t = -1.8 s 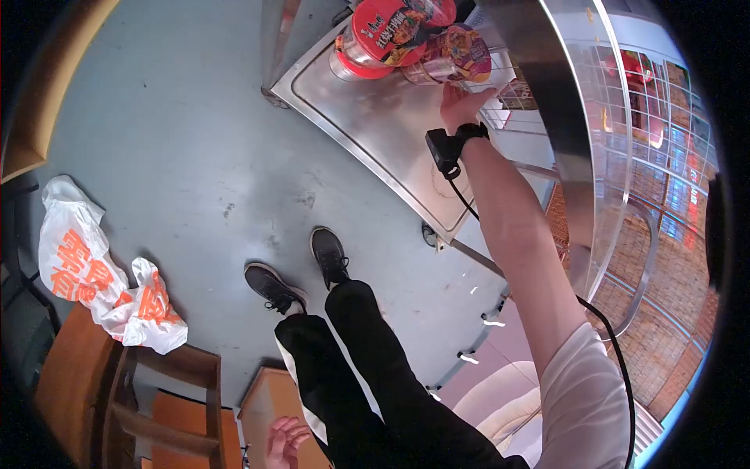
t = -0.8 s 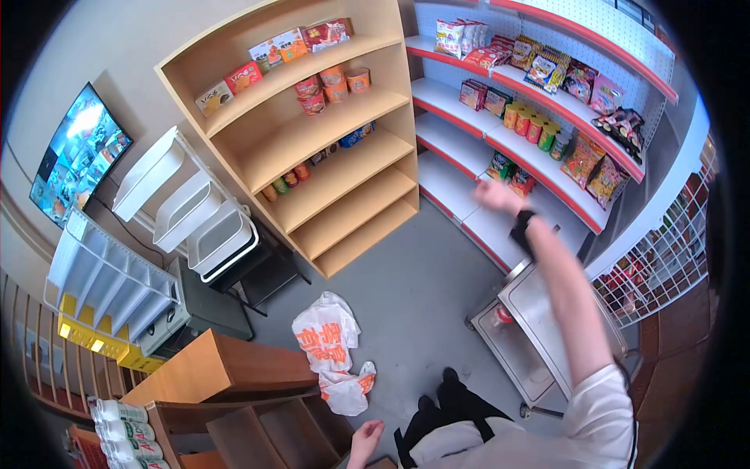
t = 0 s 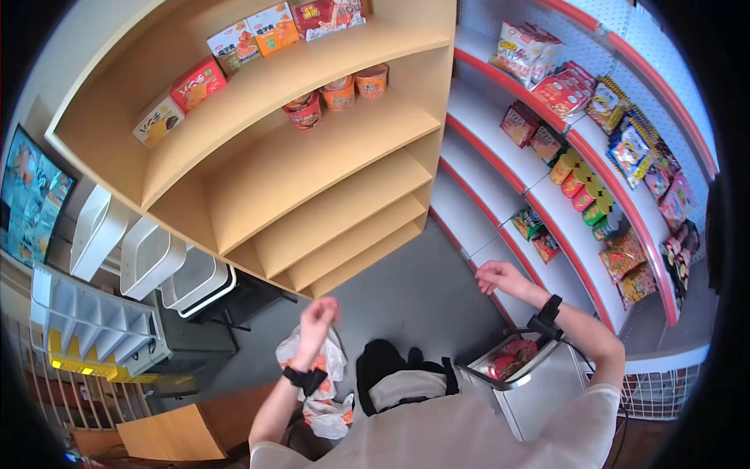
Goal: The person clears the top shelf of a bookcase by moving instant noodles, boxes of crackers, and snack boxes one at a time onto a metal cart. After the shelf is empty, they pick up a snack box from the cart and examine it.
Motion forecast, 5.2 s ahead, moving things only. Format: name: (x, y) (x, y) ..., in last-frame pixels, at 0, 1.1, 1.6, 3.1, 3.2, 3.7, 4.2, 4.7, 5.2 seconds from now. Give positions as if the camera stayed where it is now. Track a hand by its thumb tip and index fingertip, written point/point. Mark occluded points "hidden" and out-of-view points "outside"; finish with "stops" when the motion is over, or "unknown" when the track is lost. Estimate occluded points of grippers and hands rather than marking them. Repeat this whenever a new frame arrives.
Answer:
red instant noodle cup: (298, 102) (296, 91) (290, 93) (441, 185) (441, 183) (433, 184) (430, 230) (417, 307) (386, 382)
red instant noodle cup: (306, 115) (306, 115) (306, 115) (307, 113) (305, 116) (347, 161) (388, 238) (376, 320) (338, 381)
left hand: (332, 305)/(336, 304) (277, 82)/(281, 86) (268, 97)/(274, 93) (295, 101)/(295, 103) (290, 109)/(292, 108) (334, 142)/(339, 149) (383, 215)/(385, 214) (358, 306)/(367, 297) (320, 386)/(333, 375)
right hand: (480, 273)/(477, 278) (424, 215)/(420, 218) (413, 199)/(412, 201) (453, 190)/(447, 201) (453, 188)/(447, 198) (441, 184)/(437, 190) (433, 237)/(438, 230) (418, 317)/(425, 297) (390, 386)/(389, 369)

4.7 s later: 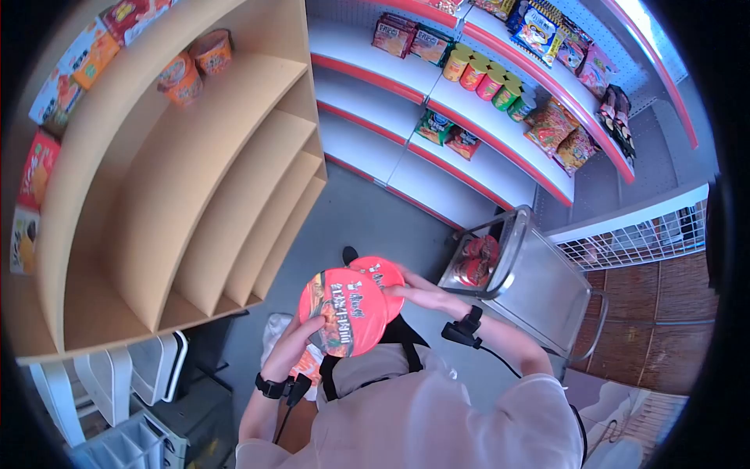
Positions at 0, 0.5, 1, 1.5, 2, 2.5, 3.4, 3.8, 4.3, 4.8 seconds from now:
red instant noodle cup: (380, 281) (387, 363) (469, 353) (484, 328) (485, 295) (482, 287) stops
red instant noodle cup: (342, 312) (347, 390) (449, 424) (443, 427) (443, 424) (446, 417) (457, 375) (497, 293) (491, 284) (492, 282)
left hand: (318, 316)/(320, 297) (335, 410)/(338, 388) (453, 438)/(443, 427) (442, 433)/(437, 428) (444, 426)/(436, 429) (446, 419)/(439, 422) (455, 379)/(447, 376) (446, 386)/(446, 384) (439, 398)/(439, 396) (440, 397)/(441, 396)
right hand: (386, 291)/(380, 262) (398, 369)/(384, 350) (468, 353)/(468, 338) (491, 326)/(486, 327) (491, 295)/(486, 295) (489, 289)/(484, 291) (463, 362)/(455, 366) (504, 299)/(498, 299) (498, 294)/(492, 293) (498, 293)/(491, 293)

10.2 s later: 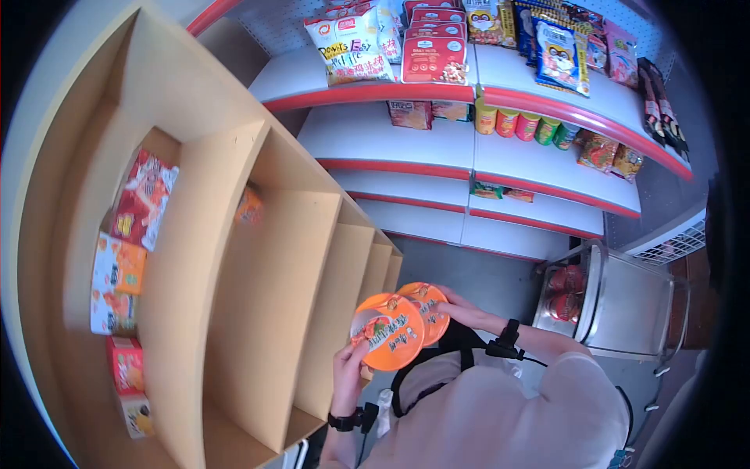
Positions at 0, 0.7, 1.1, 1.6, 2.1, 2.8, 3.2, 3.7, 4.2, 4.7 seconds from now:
orange instant noodle cup: (427, 310) outside outside (585, 425) (591, 367) (598, 314) (597, 303) stops
orange instant noodle cup: (387, 332) (468, 466) outside outside outside (572, 444) (571, 441) (575, 425) (581, 400) (609, 294)
left hand: (360, 344)/(367, 342) outside outside outside outside (569, 453)/(562, 457) (571, 449)/(564, 453) (574, 430)/(566, 430) (572, 436)/(569, 435) (561, 450)/(561, 449)
right hand: (431, 308)/(426, 289) (506, 453)/(499, 433) (544, 456)/(536, 443) (592, 408)/(590, 405) (599, 351)/(593, 352) (602, 302)/(597, 301) (601, 295)/(597, 295) (578, 388)/(575, 390) (587, 390)/(581, 392) (612, 307)/(609, 304)

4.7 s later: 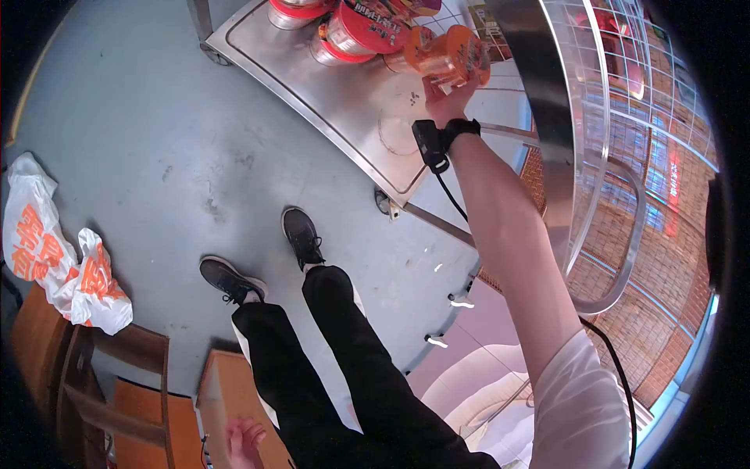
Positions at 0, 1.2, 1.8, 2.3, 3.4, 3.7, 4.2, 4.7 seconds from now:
left hand: (234, 430)/(240, 418) outside/(213, 453) unknown
right hand: (461, 75)/(452, 70) (343, 183)/(347, 173) unknown

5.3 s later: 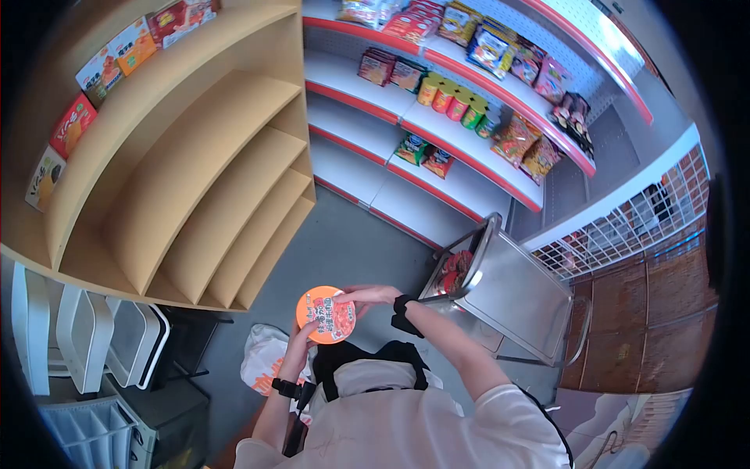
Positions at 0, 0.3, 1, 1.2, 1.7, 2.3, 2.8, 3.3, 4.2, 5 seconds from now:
orange instant noodle cup: (326, 314) (400, 354) (471, 364) (471, 357) (475, 342) (478, 316) (480, 311) hidden hidden hidden
left hand: (313, 322)/(311, 312) (386, 362)/(381, 353) (427, 428)/(428, 422) (418, 446)/(421, 441) (414, 456)/(416, 455) (433, 448)/(435, 446) (438, 443)/(438, 442) (468, 448)/(466, 444) (335, 423)/(334, 419) (200, 367)/(203, 364)
right hand: (335, 298)/(336, 298) (403, 335)/(391, 343) (479, 360)/(472, 354) (478, 355)/(480, 352) (481, 342)/(473, 344) (484, 316)/(479, 315) (485, 317)/(480, 317) (446, 377)/(446, 375) (212, 268)/(218, 249) (45, 172)/(39, 162)

